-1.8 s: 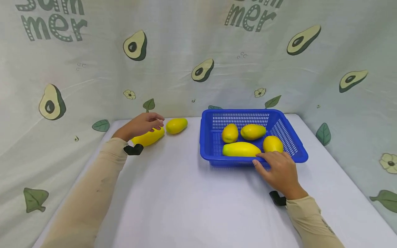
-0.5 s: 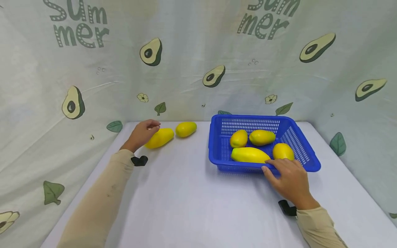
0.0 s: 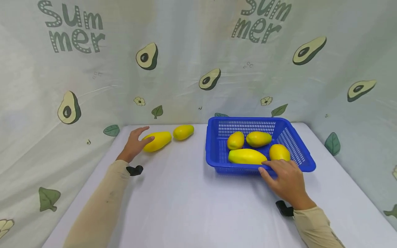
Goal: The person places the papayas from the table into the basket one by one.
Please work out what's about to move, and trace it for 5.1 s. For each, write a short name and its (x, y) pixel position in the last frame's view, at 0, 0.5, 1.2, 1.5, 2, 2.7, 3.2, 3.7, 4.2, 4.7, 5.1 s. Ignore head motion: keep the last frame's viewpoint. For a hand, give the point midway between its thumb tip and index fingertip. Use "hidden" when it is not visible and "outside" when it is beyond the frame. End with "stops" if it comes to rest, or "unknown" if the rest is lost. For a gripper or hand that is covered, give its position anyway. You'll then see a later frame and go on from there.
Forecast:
large yellow papaya: (156, 142) (157, 142) (155, 141) (155, 140) (154, 140) (155, 140) (153, 141) (152, 141) (155, 139) (157, 135) (160, 132)
left hand: (150, 133) (153, 137) (150, 140) (149, 141) (149, 141) (149, 141) (147, 142) (145, 139) (147, 137) (149, 134) (152, 132)

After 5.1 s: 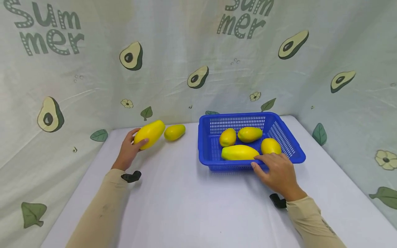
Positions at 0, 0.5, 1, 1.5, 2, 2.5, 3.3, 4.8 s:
large yellow papaya: (150, 134) (152, 129) (154, 126) (154, 125) (159, 122) (162, 118) (173, 117) (186, 110)
left hand: (142, 134) (145, 128) (146, 125) (147, 124) (152, 121) (156, 117) (167, 114) (183, 111)

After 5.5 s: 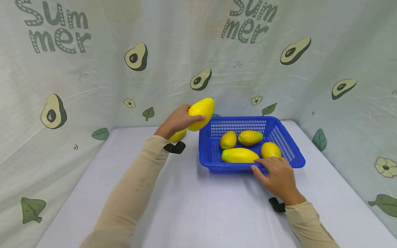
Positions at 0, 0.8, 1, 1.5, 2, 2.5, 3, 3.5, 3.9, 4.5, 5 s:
large yellow papaya: (201, 114) (208, 114) (210, 114) (211, 115) (222, 140) stops
left hand: (200, 112) (207, 113) (209, 112) (211, 111) (207, 109) (184, 113) (174, 124) (167, 129) (166, 129) (169, 128) (173, 129)

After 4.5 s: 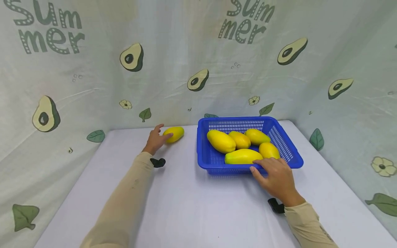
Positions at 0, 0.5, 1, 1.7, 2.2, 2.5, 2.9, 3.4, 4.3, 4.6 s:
small yellow papaya with a green tip: (174, 134) (173, 135) (173, 134) (168, 135) (168, 136) (164, 136) (163, 136) (161, 137) stops
left hand: (166, 129) (170, 130) (173, 133) (169, 134) (167, 135) (165, 135) (163, 135) (163, 135) (161, 136) (164, 134)

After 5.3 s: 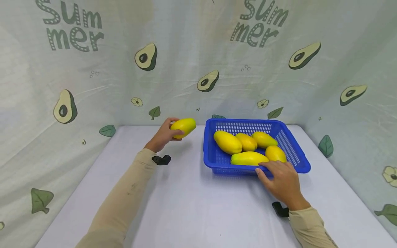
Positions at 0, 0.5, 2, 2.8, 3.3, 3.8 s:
small yellow papaya with a green tip: (183, 127) (191, 123) (210, 128) (218, 135) (217, 135) (221, 158)
left hand: (181, 126) (190, 122) (210, 126) (217, 134) stops

